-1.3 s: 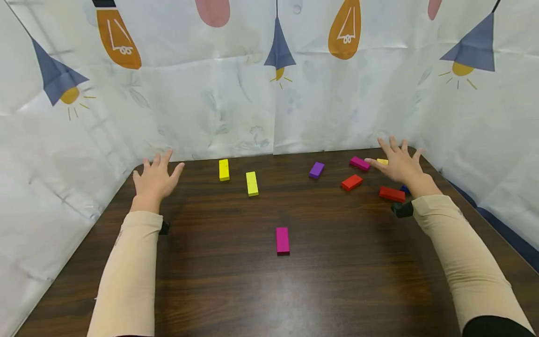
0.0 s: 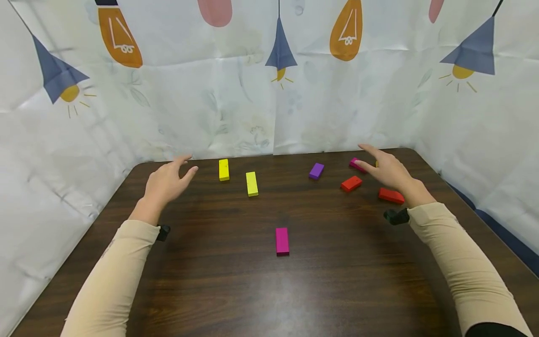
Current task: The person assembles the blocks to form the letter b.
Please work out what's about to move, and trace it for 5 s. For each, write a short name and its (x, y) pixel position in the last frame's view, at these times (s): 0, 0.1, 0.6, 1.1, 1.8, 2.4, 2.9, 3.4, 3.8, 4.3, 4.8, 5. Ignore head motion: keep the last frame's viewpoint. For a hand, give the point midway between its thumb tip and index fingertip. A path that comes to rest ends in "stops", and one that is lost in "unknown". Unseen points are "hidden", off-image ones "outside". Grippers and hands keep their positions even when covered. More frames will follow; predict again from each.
left hand: (183, 161) (186, 162) (206, 169) (229, 181) (251, 202) (261, 219) (269, 233) (271, 242) (270, 244) (272, 243) (273, 240) (274, 238)
right hand: (351, 153) (350, 153) (336, 156) (328, 160) (319, 163) (314, 168) (313, 168) (312, 169) (311, 170) (310, 171) stops

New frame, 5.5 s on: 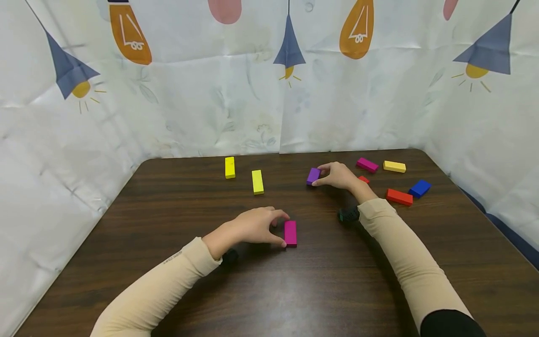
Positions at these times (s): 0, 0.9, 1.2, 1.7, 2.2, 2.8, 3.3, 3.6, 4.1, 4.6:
purple rectangular block: (313, 177) (303, 185) (299, 192) (294, 198) (291, 204) (290, 208) stops
right hand: (308, 176) (298, 186) (294, 192) (289, 198) (285, 205) (285, 208) stops

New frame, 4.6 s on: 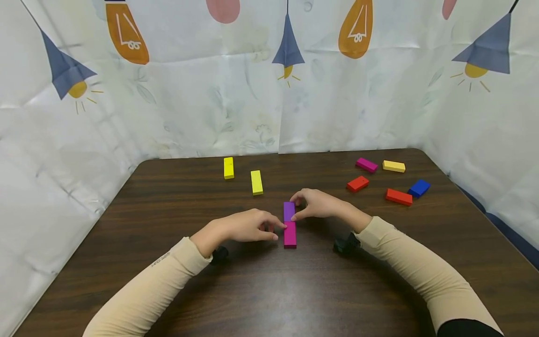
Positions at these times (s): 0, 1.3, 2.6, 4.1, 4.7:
pale yellow rectangular block: (256, 183) (256, 183) (256, 183) (264, 180) (272, 182)
left hand: (272, 237) (267, 212) (243, 178) (252, 179) (261, 182)

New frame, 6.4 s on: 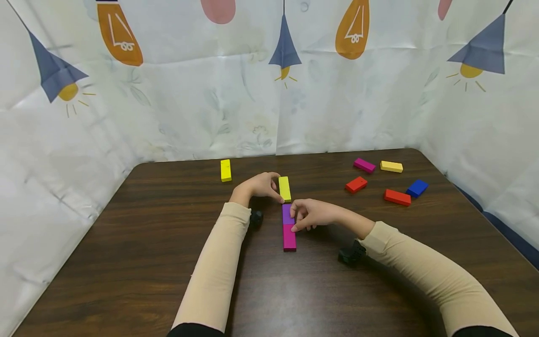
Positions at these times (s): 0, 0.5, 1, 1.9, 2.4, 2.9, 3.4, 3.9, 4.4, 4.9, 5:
left hand: (274, 189) (275, 187) (275, 189) (276, 190) (276, 190) (274, 184) (245, 165) (215, 159) (211, 163) (216, 165) (217, 166)
right hand: (285, 225) (285, 225) (285, 225) (285, 225) (285, 225) (286, 212) (282, 208) stops

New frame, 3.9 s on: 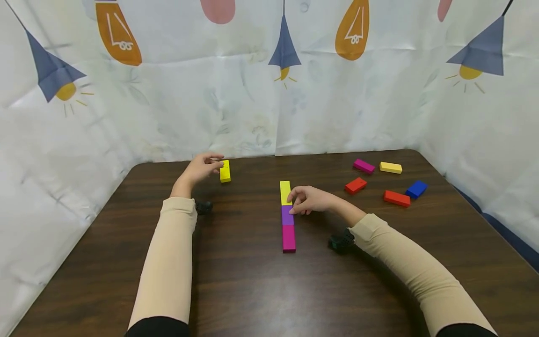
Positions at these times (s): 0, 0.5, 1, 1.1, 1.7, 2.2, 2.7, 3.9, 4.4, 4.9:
bright yellow rectangular block: (225, 171) (225, 171) (229, 171) (230, 171) (230, 172) (230, 171) (237, 170) (264, 167) (269, 167) (274, 169)
left hand: (214, 160) (210, 164) (215, 165) (216, 167) (217, 172) (218, 172) (225, 169) (253, 167) (258, 166) (263, 167)

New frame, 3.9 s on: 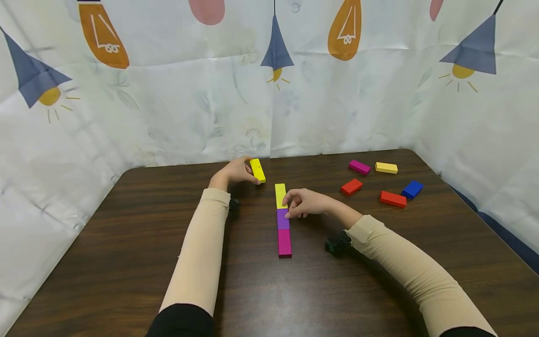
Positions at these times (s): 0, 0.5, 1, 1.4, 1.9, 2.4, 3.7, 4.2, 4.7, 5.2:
bright yellow rectangular block: (258, 170) (263, 170) (268, 171) (271, 172) (271, 172) (273, 172) (279, 173) stops
left hand: (247, 170) (252, 169) (258, 170) (260, 172) (257, 171) (261, 171) (268, 172) stops

